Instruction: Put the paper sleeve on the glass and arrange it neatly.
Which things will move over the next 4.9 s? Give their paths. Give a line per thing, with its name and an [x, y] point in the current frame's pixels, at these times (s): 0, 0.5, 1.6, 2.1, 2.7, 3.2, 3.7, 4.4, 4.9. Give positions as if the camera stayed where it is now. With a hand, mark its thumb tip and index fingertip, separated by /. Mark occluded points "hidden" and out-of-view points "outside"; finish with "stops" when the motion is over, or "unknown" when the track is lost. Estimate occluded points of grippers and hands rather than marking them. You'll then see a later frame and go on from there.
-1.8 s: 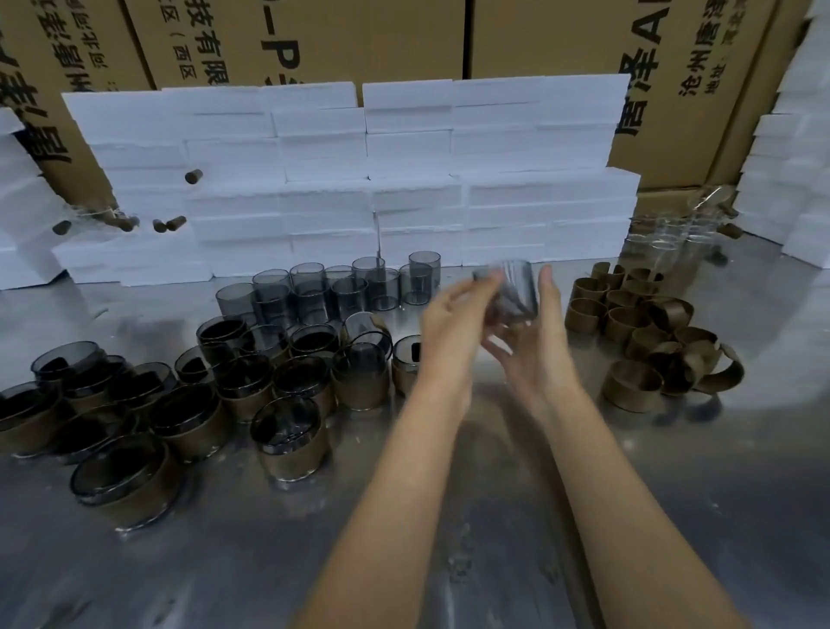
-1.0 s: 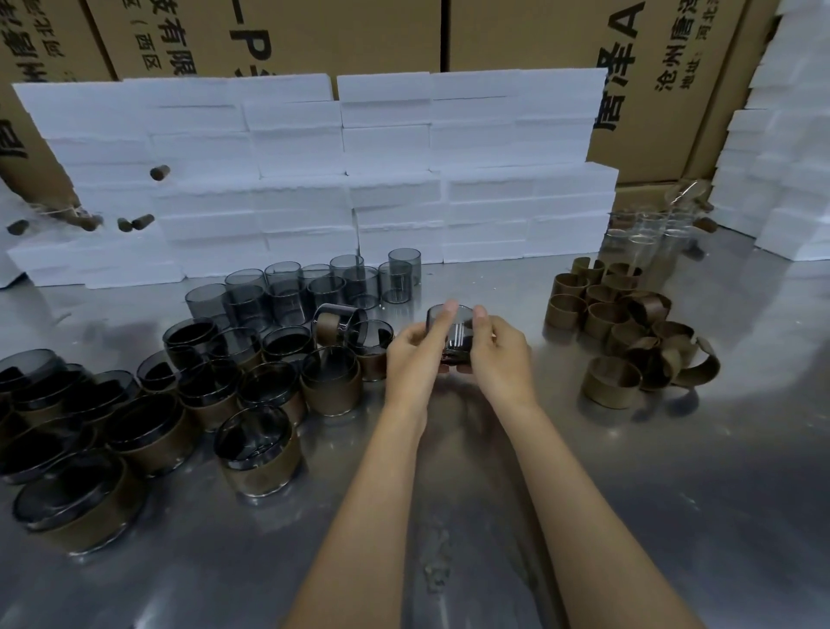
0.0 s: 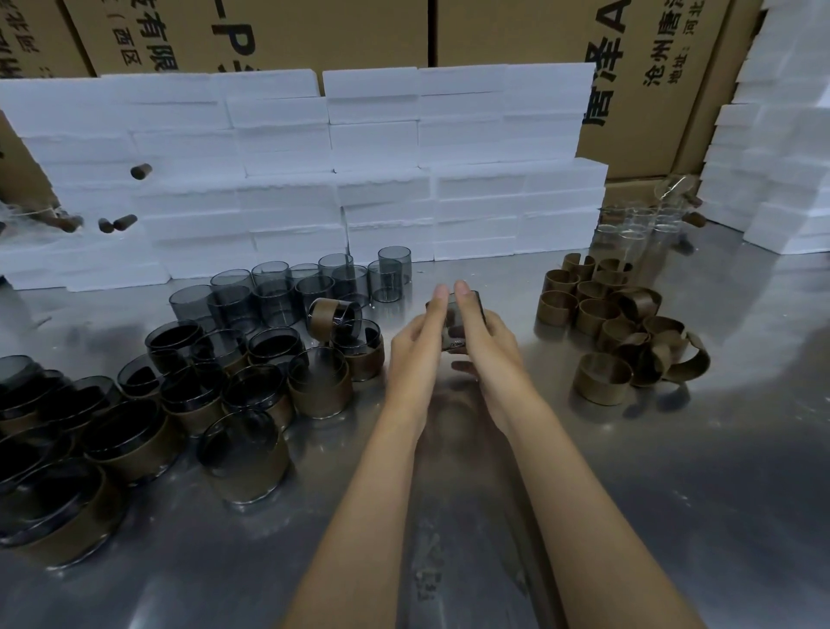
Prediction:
smoky ribbed glass: [455, 320] [449, 321] [457, 321] [458, 318] [448, 329] [446, 328] [439, 329] [448, 333] [450, 334]
brown paper sleeve: [603, 379] [603, 379] [603, 379] [603, 379] [603, 384] [513, 348] [484, 352] [448, 342] [449, 345]
left hand: [445, 288]/[467, 308] [418, 303]/[431, 311] [431, 319]/[455, 319] [432, 300]/[449, 300] [448, 314]/[443, 314] [444, 313]/[440, 313] [441, 315]/[430, 308] [448, 302]/[449, 309] [447, 306]/[448, 315]
right hand: [456, 285]/[447, 310] [482, 304]/[458, 315] [457, 293]/[447, 313] [445, 297]/[463, 308] [542, 336]/[560, 319] [492, 366]/[476, 306] [508, 349]/[502, 341] [454, 300]/[480, 294] [467, 298]/[444, 332]

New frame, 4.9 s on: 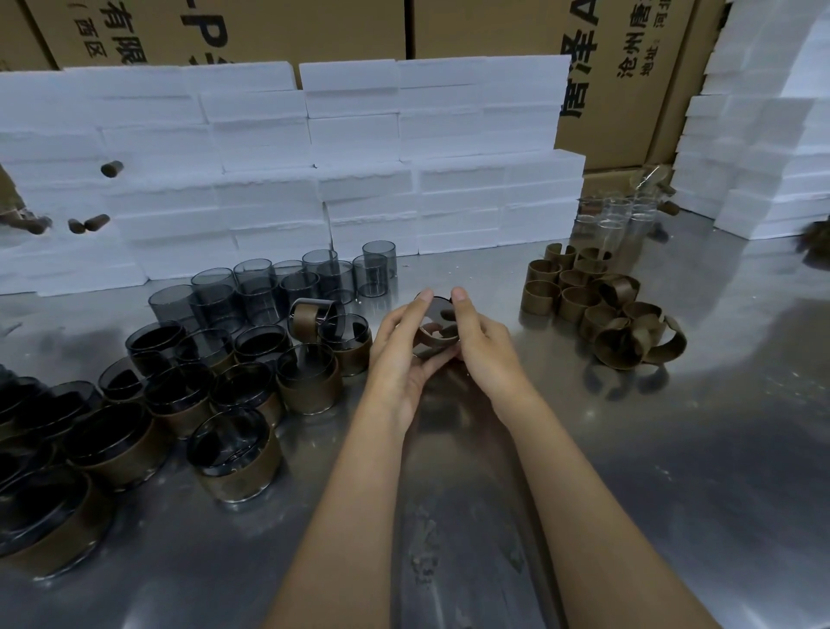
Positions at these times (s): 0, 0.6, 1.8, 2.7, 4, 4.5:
smoky ribbed glass: [437, 326] [445, 345] [475, 352] [424, 306] [404, 348] [412, 345]
brown paper sleeve: [437, 336] [446, 349] [486, 339] [424, 309] [406, 361] [410, 360]
smoky ribbed glass: [370, 276] [370, 276] [370, 276] [370, 276] [378, 274] [387, 267]
left hand: [433, 297]/[435, 307] [433, 316]/[446, 315] [480, 301]/[473, 328] [384, 292]/[416, 296] [374, 269]/[362, 257] [387, 255]/[383, 255]
right hand: [453, 289]/[431, 323] [458, 312]/[448, 314] [490, 289]/[480, 319] [430, 316]/[432, 293] [454, 318]/[442, 323] [444, 324]/[424, 332]

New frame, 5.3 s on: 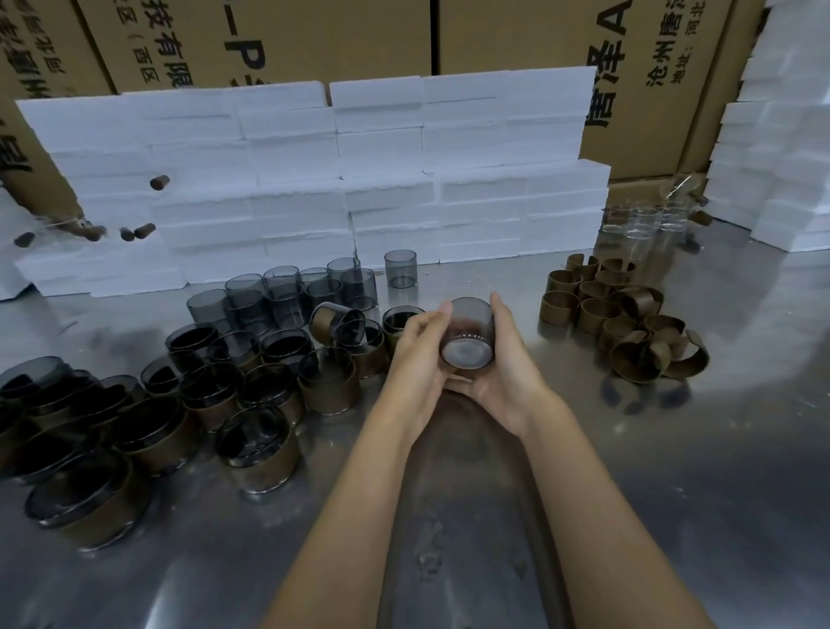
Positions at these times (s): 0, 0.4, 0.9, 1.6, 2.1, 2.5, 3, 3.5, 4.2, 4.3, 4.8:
smoky ribbed glass: [467, 333] [461, 344] [455, 327] [443, 323] [448, 322] [438, 317] [444, 323] [434, 320] [450, 321] [447, 326] [468, 328]
left hand: [450, 306]/[457, 315] [438, 321]/[447, 331] [442, 315]/[444, 324] [421, 294]/[420, 315] [432, 297]/[443, 305] [411, 292]/[423, 314] [412, 284]/[437, 311] [404, 283]/[434, 313] [480, 312]/[442, 298] [452, 302]/[436, 305] [445, 305]/[467, 317]
right hand: [492, 296]/[436, 320] [488, 299]/[455, 328] [466, 291]/[466, 310] [459, 297]/[442, 320] [472, 289]/[434, 318] [452, 289]/[437, 308] [470, 286]/[424, 314] [429, 296]/[413, 312] [479, 302]/[444, 318] [465, 305]/[436, 320] [482, 277]/[457, 317]

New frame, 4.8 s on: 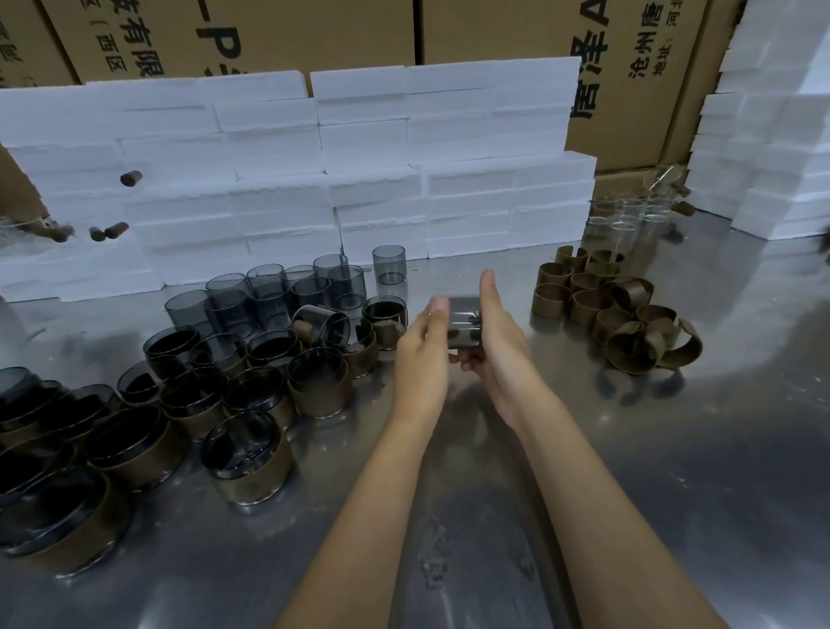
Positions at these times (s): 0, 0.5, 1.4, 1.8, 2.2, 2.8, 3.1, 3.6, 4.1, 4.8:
smoky ribbed glass: [464, 323] [454, 336] [453, 343] [459, 336] [460, 337] [461, 338] [454, 360] [449, 373] [451, 383] [453, 320]
brown paper sleeve: [550, 302] [550, 302] [469, 318] [468, 327] [464, 329] [453, 340] [453, 365] [448, 365] [450, 372] [453, 317]
left hand: [440, 300]/[462, 312] [450, 311]/[453, 319] [457, 304]/[461, 313] [462, 314]/[460, 316] [469, 316]/[464, 320] [437, 302]/[465, 322] [445, 320]/[451, 328] [441, 322]/[431, 343] [430, 301]/[412, 354] [441, 296]/[460, 306]
right hand: [478, 270]/[450, 313] [507, 304]/[492, 326] [474, 326]/[475, 328] [481, 302]/[489, 295] [468, 283]/[440, 329] [482, 298]/[463, 329] [469, 316]/[462, 329] [447, 310]/[464, 336] [442, 308]/[469, 341] [494, 287]/[476, 294]

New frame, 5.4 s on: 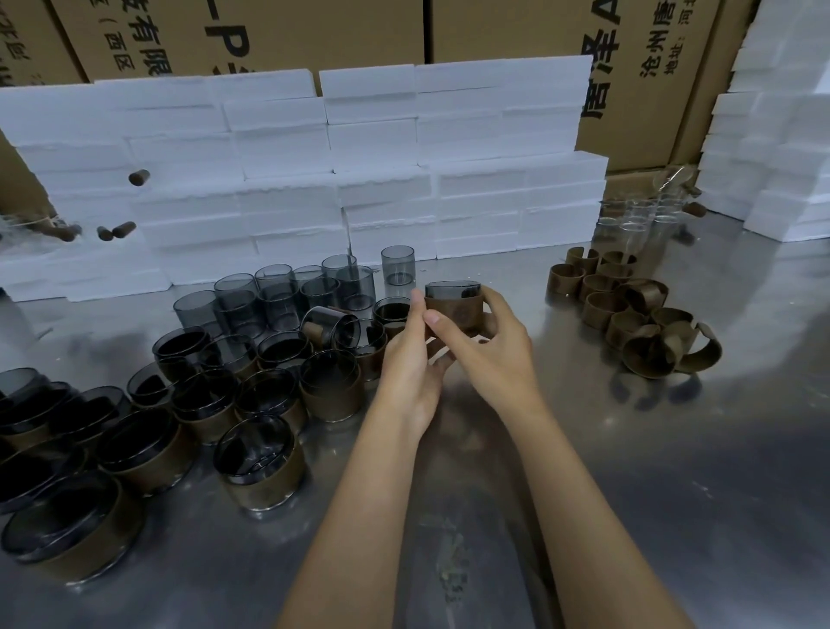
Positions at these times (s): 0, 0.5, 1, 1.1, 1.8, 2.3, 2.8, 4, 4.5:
smoky ribbed glass: [454, 309] [458, 316] [446, 338] [434, 338] [408, 333] [393, 342] stops
brown paper sleeve: [455, 314] [460, 326] [456, 352] [450, 352] [418, 353] [393, 355] stops
smoky ribbed glass: [241, 311] [241, 311] [241, 311] [241, 311] [241, 311] [239, 305] [230, 263] [478, 319] [478, 313]
left hand: [420, 293]/[459, 305] [443, 300]/[452, 304] [458, 339]/[438, 301] [438, 334]/[423, 297] [416, 334]/[419, 299] [258, 289]/[233, 283] [228, 253]/[222, 259] [441, 296]/[454, 314] [474, 296]/[496, 335]
right hand: [428, 315]/[451, 295] [425, 329]/[470, 296] [455, 353]/[455, 329] [448, 357]/[448, 328] [458, 354]/[433, 339] [465, 338]/[450, 333] [463, 335]/[449, 333] [512, 279]/[459, 313] [499, 280]/[480, 314]

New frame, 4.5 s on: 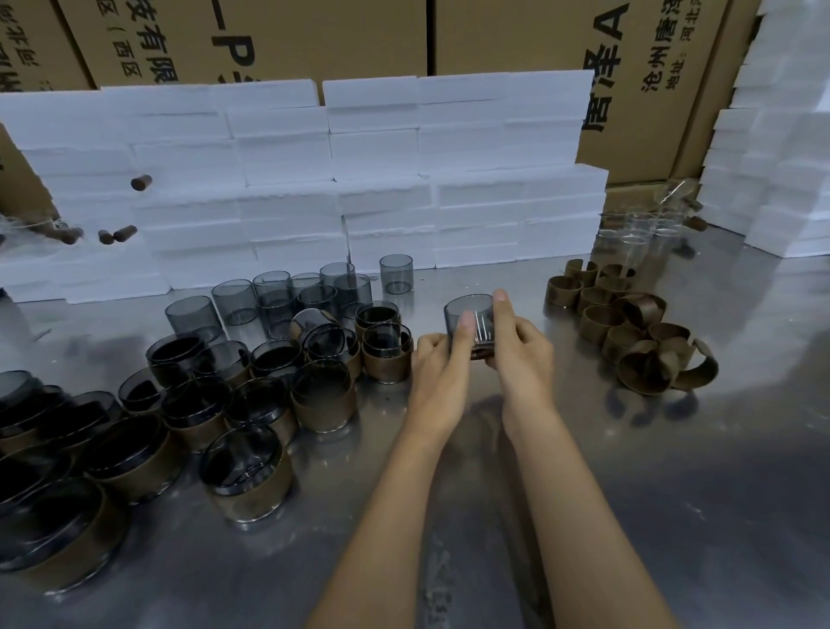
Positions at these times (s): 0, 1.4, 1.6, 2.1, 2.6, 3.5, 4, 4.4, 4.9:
smoky ribbed glass: [471, 326] [464, 332] [467, 336] [464, 334] [464, 329] [484, 334] [470, 340] [455, 339] [451, 338]
brown paper sleeve: [563, 292] [563, 292] [563, 292] [563, 292] [563, 292] [563, 292] [563, 292] [563, 292] [543, 315]
left hand: [468, 308]/[489, 348] [442, 305]/[452, 327] [437, 313]/[445, 327] [437, 301]/[470, 322] [441, 325]/[448, 311] [447, 332]/[457, 325] [442, 323]/[472, 325] [444, 313]/[463, 319] [446, 314]/[457, 322]
right hand: [494, 292]/[475, 326] [487, 299]/[458, 324] [503, 313]/[472, 328] [452, 303]/[437, 328] [489, 316]/[465, 320] [489, 304]/[482, 315] [471, 300]/[475, 325] [512, 307]/[485, 330] [537, 303]/[566, 281]

